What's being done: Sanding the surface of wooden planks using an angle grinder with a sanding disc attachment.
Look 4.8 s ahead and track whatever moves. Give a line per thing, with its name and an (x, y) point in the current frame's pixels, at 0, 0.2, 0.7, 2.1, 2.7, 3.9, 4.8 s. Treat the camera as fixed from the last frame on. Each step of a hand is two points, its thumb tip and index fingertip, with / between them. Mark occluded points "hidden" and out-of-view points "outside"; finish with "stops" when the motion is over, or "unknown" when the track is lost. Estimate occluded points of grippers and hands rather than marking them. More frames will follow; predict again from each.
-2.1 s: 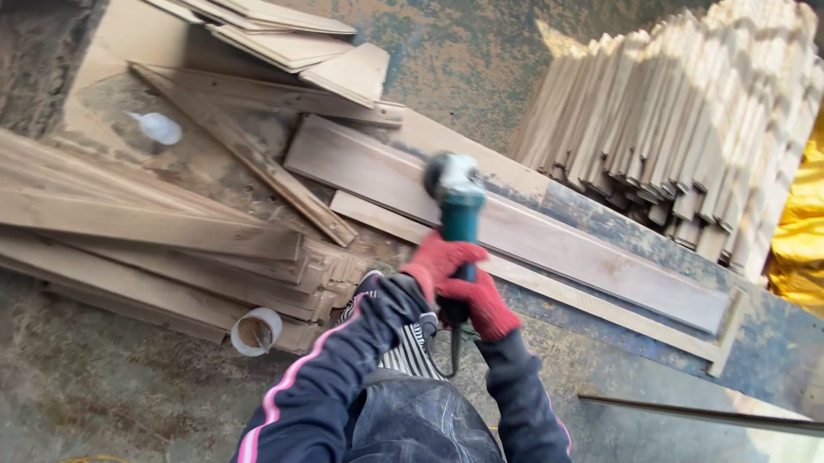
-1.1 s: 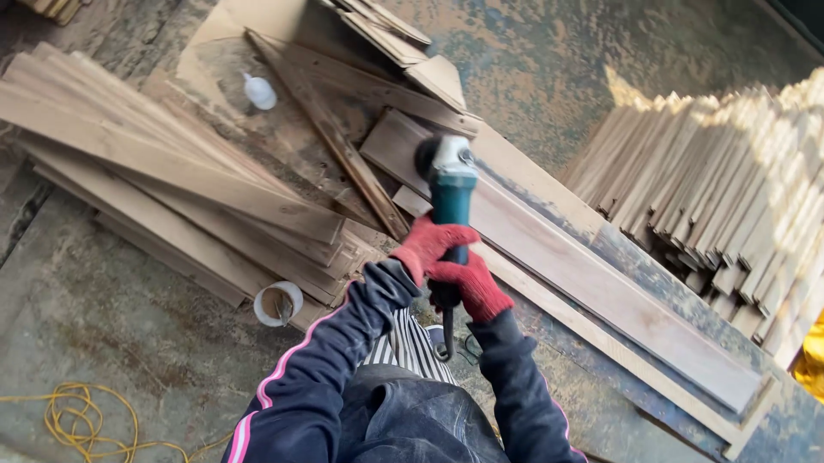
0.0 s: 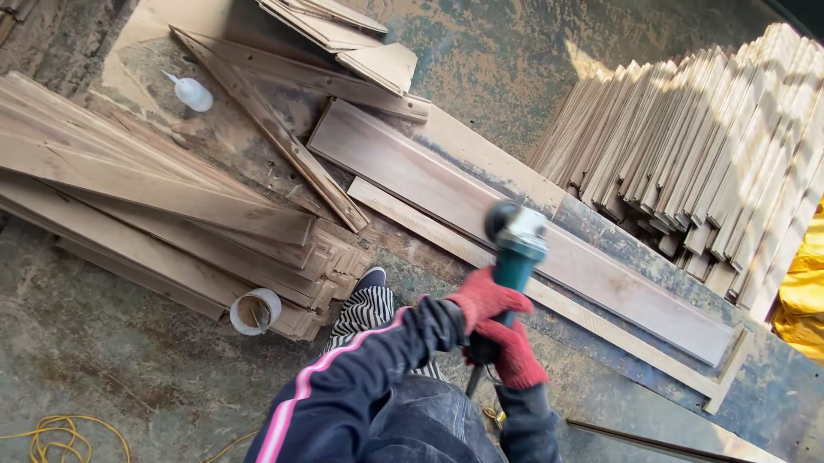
teal angle grinder: (512, 268) (437, 223) (468, 242) (362, 187) (529, 297) (390, 206) (546, 272)
left hand: (527, 309)/(517, 290) (460, 253)/(444, 241) (486, 274)/(471, 257) (388, 208)/(375, 200) (542, 337)/(530, 311) (416, 229)/(402, 215) (558, 309)/(545, 294)
right hand: (479, 325)/(474, 320) (416, 290)/(426, 283) (433, 312)/(443, 302) (349, 257)/(364, 249) (496, 348)/(489, 344) (375, 280)/(387, 277) (503, 327)/(505, 314)

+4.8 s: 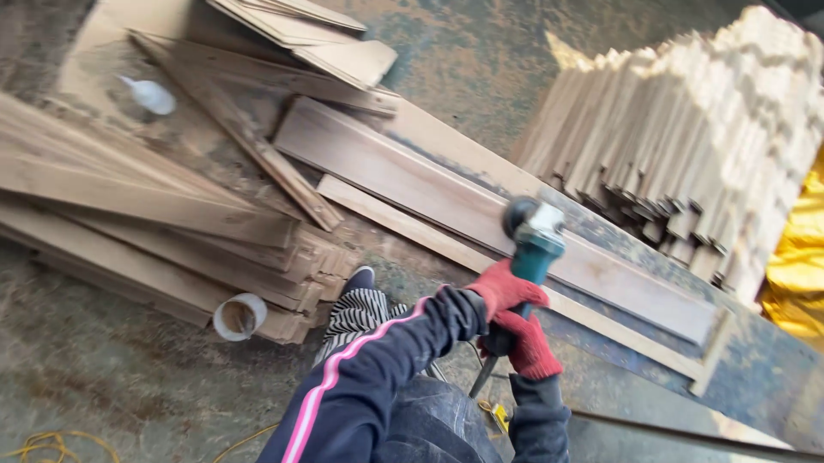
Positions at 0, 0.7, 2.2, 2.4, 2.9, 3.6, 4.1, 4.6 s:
teal angle grinder: (529, 264) (499, 241) (552, 280) (495, 246) (330, 168) (571, 304) (406, 231) (352, 208)
left hand: (542, 299)/(530, 286) (517, 275)/(498, 250) (558, 318)/(543, 288) (515, 282)/(497, 257) (354, 195)/(351, 192) (579, 341)/(560, 310) (426, 254)/(414, 244) (376, 232)/(371, 225)
right hand: (489, 320)/(492, 307) (463, 304)/(467, 289) (507, 325)/(509, 311) (454, 306)/(461, 289) (319, 240)/(333, 228) (525, 351)/(528, 340) (378, 306)/(391, 289) (334, 283)/(349, 267)

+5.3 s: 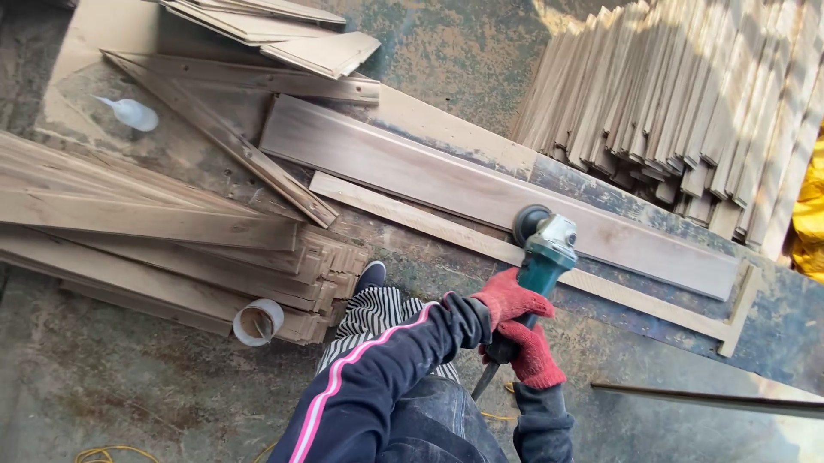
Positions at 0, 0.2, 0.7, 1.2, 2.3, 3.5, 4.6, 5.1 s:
teal angle grinder: (537, 277) (487, 254) (301, 183) (453, 231) (455, 203) outside outside (745, 377)
wide pale wooden plank: (496, 198) (496, 198) (496, 198) (496, 198) (496, 198) (595, 192) (679, 41) (460, 185)
left hand: (548, 312)/(533, 290) (501, 289)/(494, 270) (335, 201)/(324, 195) (473, 254)/(460, 236) (473, 235)/(464, 222) (627, 229)/(621, 188) outside (430, 198)/(428, 169)
right hand: (502, 327)/(492, 323) (464, 316)/(457, 316) (298, 258)/(312, 244) (424, 301)/(430, 288) (425, 263)/(433, 250) outside outside/(712, 436) (711, 393)/(698, 358)

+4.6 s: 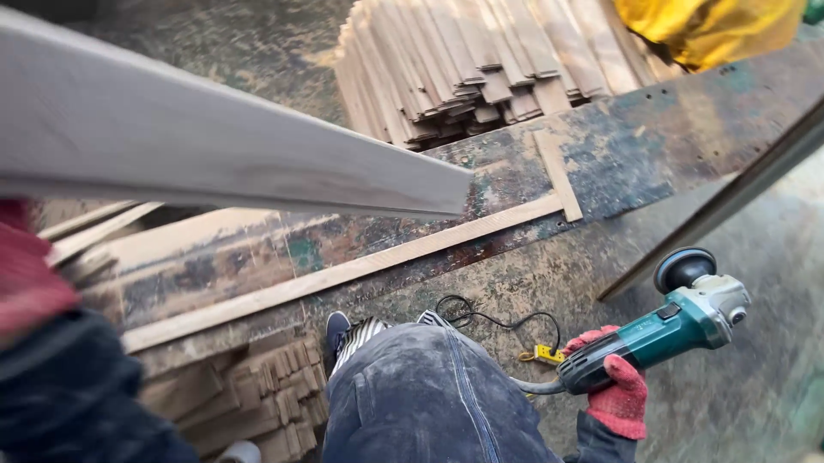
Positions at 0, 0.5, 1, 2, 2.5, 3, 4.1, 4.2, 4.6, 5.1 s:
teal angle grinder: (657, 334) (579, 264) (578, 252) (615, 302) (499, 290) (382, 278) (226, 321) (232, 319) (215, 314) (141, 326)
wide pale wooden plank: (167, 141) (285, 260) (323, 225) (287, 239) (326, 220) (333, 221) stops
left hand: outside (260, 297)/(239, 279) (287, 254)/(263, 240) (333, 245)/(309, 205) (288, 219)/(251, 213) (82, 349)/(79, 351) (206, 325)/(221, 310) (213, 322)/(228, 308) (191, 316)/(209, 302) (139, 313)/(158, 304)
right hand: (610, 364)/(605, 330) (564, 297)/(541, 270) (555, 322)/(531, 289) (589, 343)/(576, 308) unknown

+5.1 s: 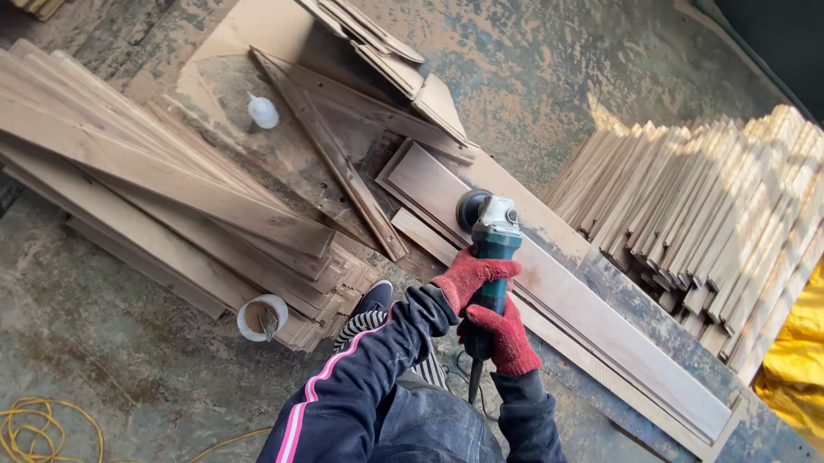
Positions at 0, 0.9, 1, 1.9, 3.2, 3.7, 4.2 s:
teal angle grinder: (491, 270) (453, 228) (482, 248) (465, 234) (538, 294) (529, 295) (410, 206)
left hand: (513, 271)/(503, 263) (474, 239)/(463, 228) (506, 267)/(492, 253) (487, 249)/(474, 236) (556, 312)/(542, 296) (544, 320)/(535, 300) (437, 225)/(423, 210)
right hand: (466, 316)/(473, 302) (423, 283)/(438, 266) (447, 305)/(462, 288) (438, 291)/(451, 276) (510, 334)/(509, 317) (501, 341)/(498, 325) (392, 274)/(407, 260)

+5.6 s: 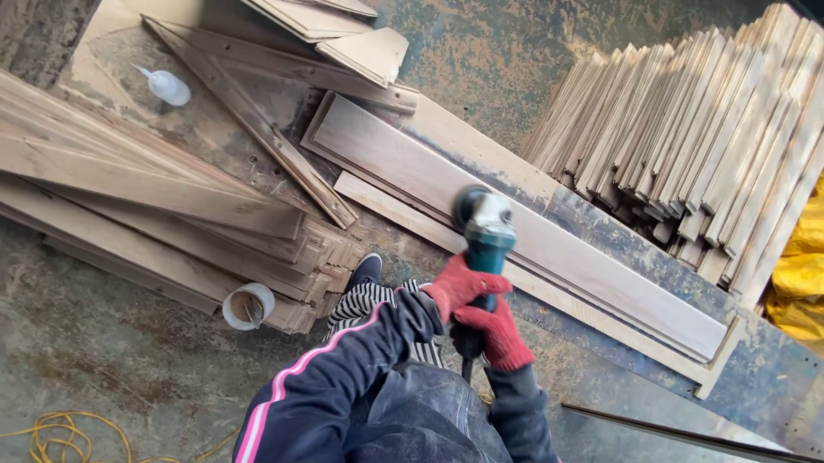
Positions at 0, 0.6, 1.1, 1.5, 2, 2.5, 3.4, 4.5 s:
teal angle grinder: (484, 261) (515, 275) (520, 275) (484, 252) (541, 287) (515, 266) (524, 273) (558, 297)
left hand: (506, 286)/(493, 268) (532, 303)/(517, 275) (540, 306)/(525, 278) (507, 276)/(489, 256) (556, 307)/(540, 292) (537, 293)/(519, 269) (546, 302)/(528, 276) (569, 317)/(554, 291)
right hand: (456, 318)/(463, 302) (471, 321)/(485, 302) (477, 320)/(490, 306) (456, 308)/(467, 290) (508, 323)/(504, 314) (475, 313)/(486, 298) (483, 317)/(493, 304) (514, 325)/(521, 315)

